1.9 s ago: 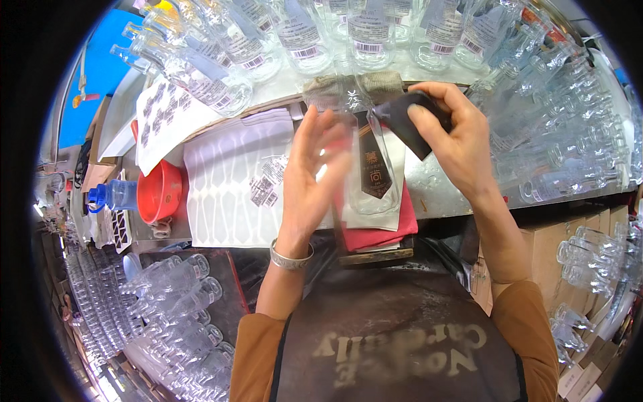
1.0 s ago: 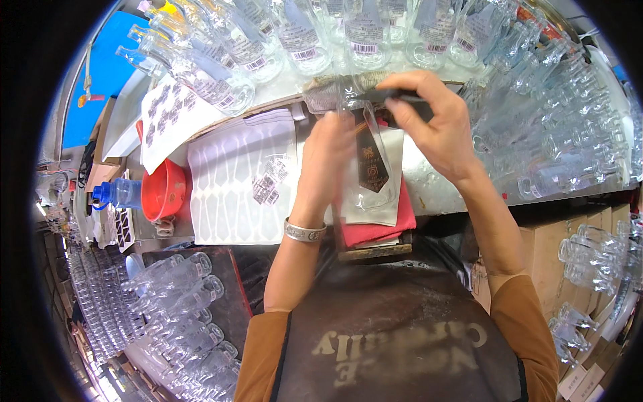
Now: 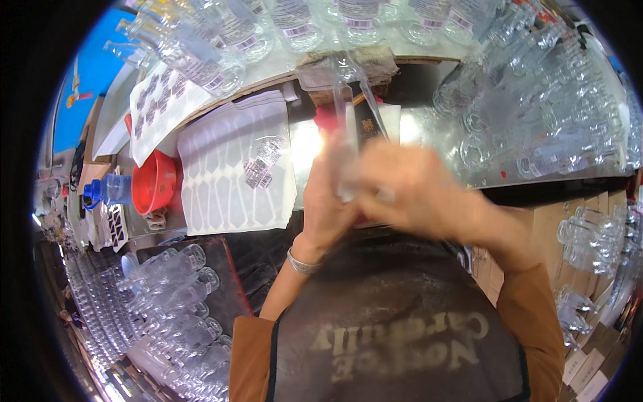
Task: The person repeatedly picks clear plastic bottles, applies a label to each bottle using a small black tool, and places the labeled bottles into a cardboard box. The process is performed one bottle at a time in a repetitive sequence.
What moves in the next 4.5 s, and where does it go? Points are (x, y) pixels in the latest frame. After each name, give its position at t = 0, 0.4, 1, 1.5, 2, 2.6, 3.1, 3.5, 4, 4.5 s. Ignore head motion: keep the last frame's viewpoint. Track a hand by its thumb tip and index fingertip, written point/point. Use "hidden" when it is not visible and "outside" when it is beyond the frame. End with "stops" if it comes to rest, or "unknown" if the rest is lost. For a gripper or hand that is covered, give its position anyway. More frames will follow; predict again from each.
clear bottle: (364, 126) (354, 132) (354, 134) (352, 129) (354, 129) (359, 133) (358, 129) (361, 135) stops
black scraper card: (379, 156) (383, 181) (389, 212) (403, 193) (404, 193) (390, 131) (402, 144) (409, 152) (395, 147) (394, 146)
left hand: (372, 188)/(335, 133) (366, 188)/(329, 135) (361, 192)/(327, 135) (350, 142)/(325, 109) (358, 143)/(329, 105) (376, 173)/(323, 116) (362, 177)/(321, 118) (345, 111)/(325, 92) (346, 94)/(329, 92) (345, 93)/(329, 93)
right hand: (362, 182)/(363, 169) (374, 200)/(375, 192) (404, 208)/(393, 194) (374, 149)/(378, 137) (375, 149)/(377, 138) (391, 123)/(376, 100) (384, 146)/(366, 136) (380, 102)/(378, 105) (358, 100)/(364, 103) (359, 99)/(363, 103)

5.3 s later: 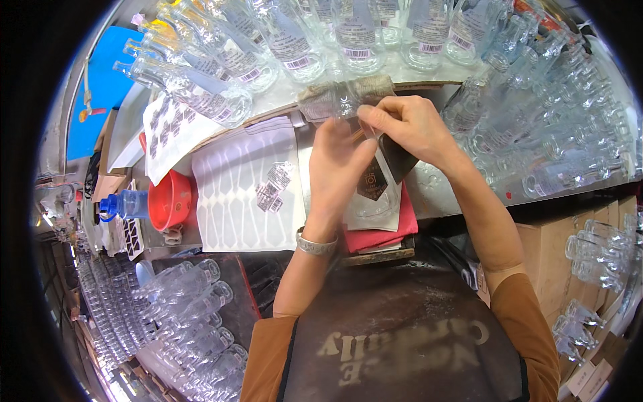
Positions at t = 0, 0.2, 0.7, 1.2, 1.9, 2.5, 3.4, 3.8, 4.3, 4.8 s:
clear bottle: (366, 163) (367, 158) (367, 157) (365, 158) (369, 149) (369, 149) (362, 150) (363, 150) (360, 150) (363, 155)
black scraper card: (398, 159) (406, 127) (356, 112) (389, 234) (430, 228) (446, 220) (429, 217) (420, 215) (412, 220) (426, 164)
clear barcode label: hidden hidden hidden hidden hidden (184, 140) (364, 159) (366, 152) (364, 156) (367, 163)
left hand: (368, 141)/(344, 116) (364, 165)/(322, 122) (376, 219)/(325, 151) (381, 211)/(338, 153) (343, 200)/(305, 154) (203, 151)/(184, 140) (368, 212)/(373, 177) (354, 172)/(348, 130) (360, 182)/(353, 138) (363, 183)/(357, 138)
right hand: (365, 111)/(377, 124) (397, 101)/(387, 92) (362, 128)/(347, 117) (395, 215)/(379, 211) (412, 187)/(412, 168) (431, 182)/(430, 163) (389, 210)/(391, 165) (383, 164)/(383, 140) (378, 178)/(382, 142) (438, 132)/(418, 144)

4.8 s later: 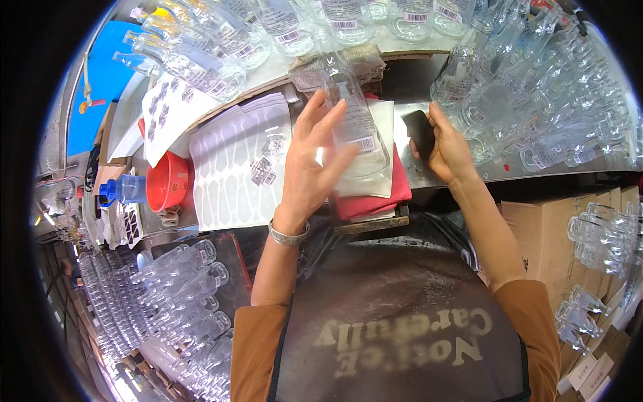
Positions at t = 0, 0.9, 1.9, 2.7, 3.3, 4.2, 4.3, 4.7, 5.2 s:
clear bottle: (354, 123) (355, 122) (362, 124) (351, 126) (350, 125) (336, 96) (350, 144) (549, 281) (557, 340)
black scraper card: (419, 134) (375, 74) (335, 113) (383, 88) (383, 107) (384, 141) (404, 181) (545, 324) (555, 352)
clear barcode label: (357, 128) (353, 127) (356, 135) (348, 133) hidden hidden hidden (548, 290) (548, 332)
left hand: (354, 149)/(345, 104) (361, 152)/(324, 95) (364, 179)/(302, 129) (348, 183)/(325, 133) (365, 180)/(313, 131) (356, 137)/(341, 102) (373, 167)/(341, 112) (455, 235)/(463, 154) (490, 225)/(508, 190)
right hand: (430, 102)/(410, 114) (380, 72)/(371, 46) (350, 118)/(345, 105) (387, 86)/(386, 69) (330, 146)/(331, 136) (343, 84)/(358, 54) (359, 133)/(381, 101) (572, 296)/(582, 286) (576, 348)/(572, 355)

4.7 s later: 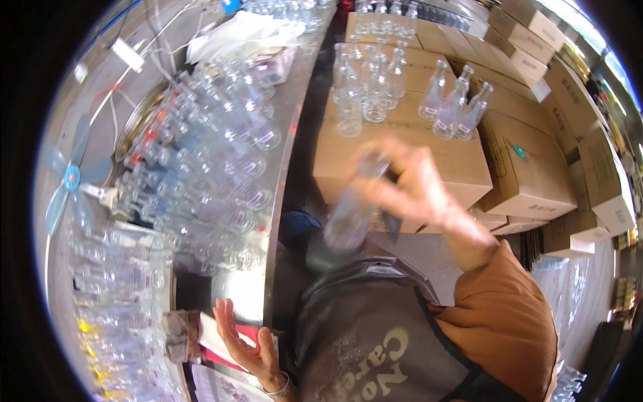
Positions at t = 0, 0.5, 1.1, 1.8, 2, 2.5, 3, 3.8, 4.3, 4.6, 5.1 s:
clear bottle: (354, 206) (478, 137) (472, 130) (472, 130) (472, 130) (472, 130) (472, 130) (472, 130) (472, 130) hidden hidden
black scraper card: (390, 221) (490, 138) (471, 133) (364, 176) (327, 187) (271, 250) (246, 249) hidden hidden (271, 324) (272, 318)
clear bottle: (348, 103) (348, 103) (348, 103) (324, 183) (306, 252) (217, 342) (217, 341) (212, 345) stops
white backing sheet: (226, 387) (226, 387) (226, 387) (226, 387) (226, 387) (226, 387) (226, 387) (226, 387) (226, 387) (226, 387) outside
clear barcode label: (347, 223) (472, 146) (464, 140) (440, 124) (440, 124) hidden hidden hidden hidden hidden hidden
left hand: (264, 326)/(214, 305) (281, 279)/(257, 257) (284, 277)/(265, 260) (310, 272)/(271, 237) (332, 296)/(293, 251) (210, 339)/(201, 340) (215, 338)/(199, 343) (253, 350)/(212, 358) (257, 348)/(219, 352) (256, 382)/(234, 384) (280, 398)/(271, 399)
right hand: (357, 186)/(354, 164) (487, 108)/(497, 109) (468, 96)/(481, 84) (317, 156)/(314, 148) (273, 165)/(266, 161) (227, 238)/(225, 239) (201, 233)/(190, 211) (237, 343)/(220, 332) (237, 341)/(214, 335) (239, 322)/(226, 312) (242, 315)/(232, 309)

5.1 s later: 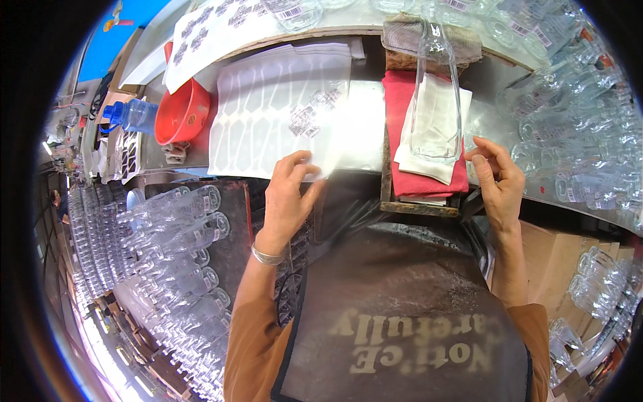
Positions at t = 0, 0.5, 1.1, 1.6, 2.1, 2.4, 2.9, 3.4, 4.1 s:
black scraper card: (472, 204) (474, 204) (474, 204) (475, 206) (487, 118) (511, 23) (479, 37) (514, 112) (584, 177)
white backing sheet: (278, 116) (281, 109) (273, 91) (271, 68) (282, 24) (315, 20) (363, 50) (376, 66) (449, 71)
black tie-shaped label: hidden hidden hidden hidden (230, 72) (264, 59) (281, 47) (306, 10) outside
left hand: (319, 182)/(315, 170) (283, 137)/(281, 135) (317, 78)/(316, 62) (250, 79)/(263, 65) outside outside unknown
right hand: (473, 158)/(474, 140) (478, 158)/(479, 142) (479, 162)/(480, 148) (480, 164)/(481, 149) outside unknown

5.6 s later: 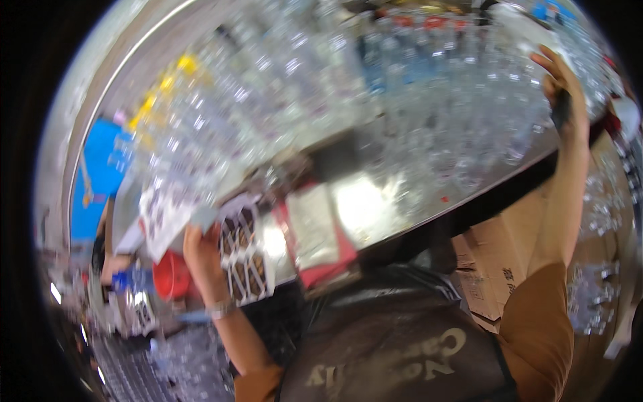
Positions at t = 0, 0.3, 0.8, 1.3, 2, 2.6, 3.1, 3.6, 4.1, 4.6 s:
black scraper card: (561, 113) (443, 210) (350, 222) (328, 223) (325, 222) (336, 223) (356, 260) (351, 263) stops
black tie-shaped label: (205, 216) (261, 193) (293, 219) (302, 221) (299, 219) (298, 219) (298, 214) stops
left hand: (195, 229)/(197, 214) (261, 218)/(257, 218) (308, 249)/(291, 252) (304, 232)/(281, 198) (297, 228)/(271, 192) (297, 224)/(265, 189) (298, 235)/(280, 211) (307, 239)/(280, 212) (295, 235)/(280, 211) (296, 235)/(281, 212)
right hand: (556, 54)/(537, 46) (412, 151)/(391, 142) (309, 186)/(308, 182) (285, 193)/(297, 182) (284, 185)/(297, 185) (289, 187)/(299, 187) (312, 227)/(313, 206) stops

